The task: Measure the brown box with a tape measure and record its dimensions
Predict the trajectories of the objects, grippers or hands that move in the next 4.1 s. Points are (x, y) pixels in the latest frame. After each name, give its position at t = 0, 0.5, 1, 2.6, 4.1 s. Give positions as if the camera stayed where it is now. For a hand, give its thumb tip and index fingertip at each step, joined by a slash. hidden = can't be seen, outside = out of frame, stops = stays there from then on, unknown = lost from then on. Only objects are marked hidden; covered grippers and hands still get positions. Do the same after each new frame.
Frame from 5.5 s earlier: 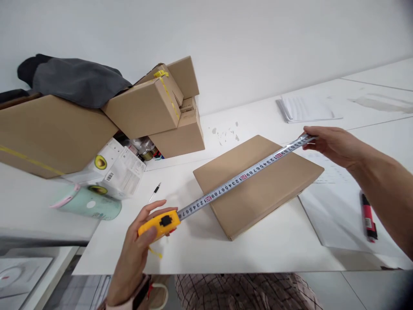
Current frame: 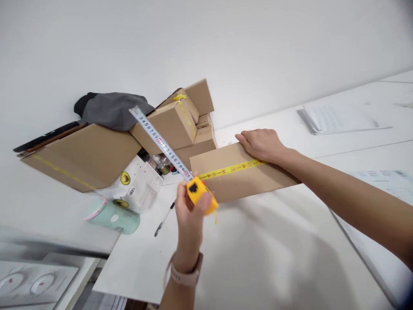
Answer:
closed brown cardboard box: (242, 172) (242, 172) (241, 174) (225, 188) (225, 188)
yellow tape measure: (202, 195) (282, 253) (287, 257) outside (190, 242)
left hand: (212, 192)/(202, 181) (307, 268)/(281, 228) (315, 272)/(285, 234) outside/(256, 275) (274, 275)/(269, 260)
right hand: (239, 135)/(245, 145) (236, 127)/(248, 148) (232, 139)/(246, 147) (345, 285)/(332, 278) (403, 247)/outside

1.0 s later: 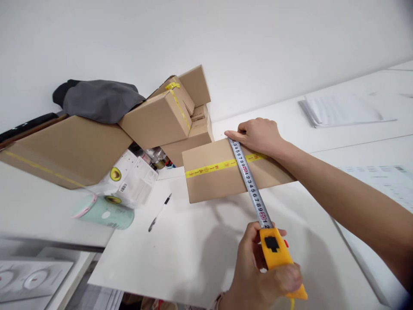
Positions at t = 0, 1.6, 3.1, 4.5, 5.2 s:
closed brown cardboard box: (236, 170) (220, 184) stops
yellow tape measure: (279, 257) outside (183, 238) stops
red and black pen: hidden outside outside hidden (237, 159)
printed paper form: (378, 224) (378, 224) (378, 224) (318, 284) (288, 234)
left hand: (306, 280)/(278, 234) outside/(246, 273) (264, 275)/(260, 259) (257, 283)/(269, 269) (231, 265)/(232, 202)
right hand: (227, 133)/(241, 142) (336, 289)/(324, 282) (395, 244)/(408, 232) unknown

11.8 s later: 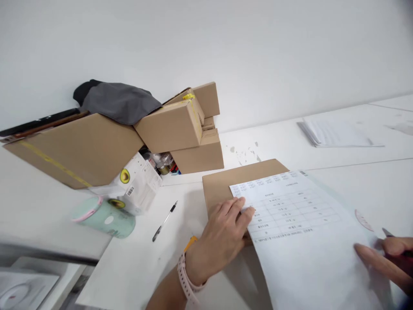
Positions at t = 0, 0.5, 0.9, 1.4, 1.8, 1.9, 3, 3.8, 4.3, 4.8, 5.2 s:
closed brown cardboard box: (229, 185) (229, 185) (229, 185) (229, 185) (229, 185) (229, 185) (229, 185) (229, 185) (229, 185) (229, 185) (277, 209)
yellow tape measure: (190, 245) (190, 245) (194, 254) outside outside (220, 300) (190, 197) (310, 309) (332, 304) outside (203, 268)
printed paper form: (310, 239) outside outside stops
left hand: (245, 230)/(253, 210) (193, 271)/(189, 245) (202, 265)/(189, 244) outside/(268, 288) outside/(221, 260) outside/(198, 245) (184, 191)/(190, 186) outside/(306, 277) outside/(333, 283) outside/(236, 265) (208, 293)/(201, 238)

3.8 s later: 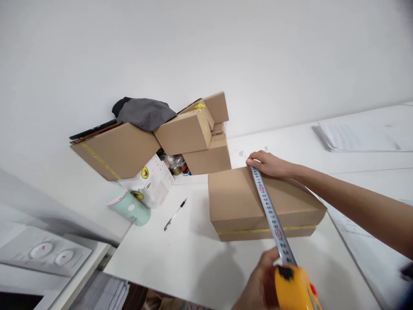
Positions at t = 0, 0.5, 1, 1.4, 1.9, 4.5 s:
closed brown cardboard box: (261, 202) (261, 202) (261, 202) (274, 205) (263, 185) (242, 205)
yellow tape measure: (296, 290) (315, 287) (236, 285) (203, 247) (216, 228) outside
left hand: (298, 296)/(293, 262) outside/(311, 263) (232, 281)/(232, 248) (204, 256)/(203, 223) (227, 236)/(213, 202) outside/(293, 275)
right hand: (246, 161)/(251, 168) (242, 166)/(255, 171) (295, 150)/(286, 159) (311, 183)/(301, 178) (277, 153)/(270, 157) (363, 268)/(345, 251)

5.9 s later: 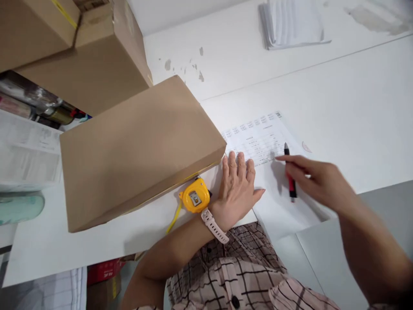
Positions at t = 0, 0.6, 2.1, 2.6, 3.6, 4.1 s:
red and black pen: (290, 172) (249, 130) (255, 124) (255, 124) (259, 121) (258, 121)
left hand: (262, 189)/(250, 159) (260, 178)/(244, 152) (257, 174)/(242, 149) stops
right hand: (289, 164)/(278, 157) (235, 117)/(230, 127) (227, 134)/(239, 136) (227, 133)/(239, 136) (233, 133)/(240, 134) (233, 133)/(240, 135)

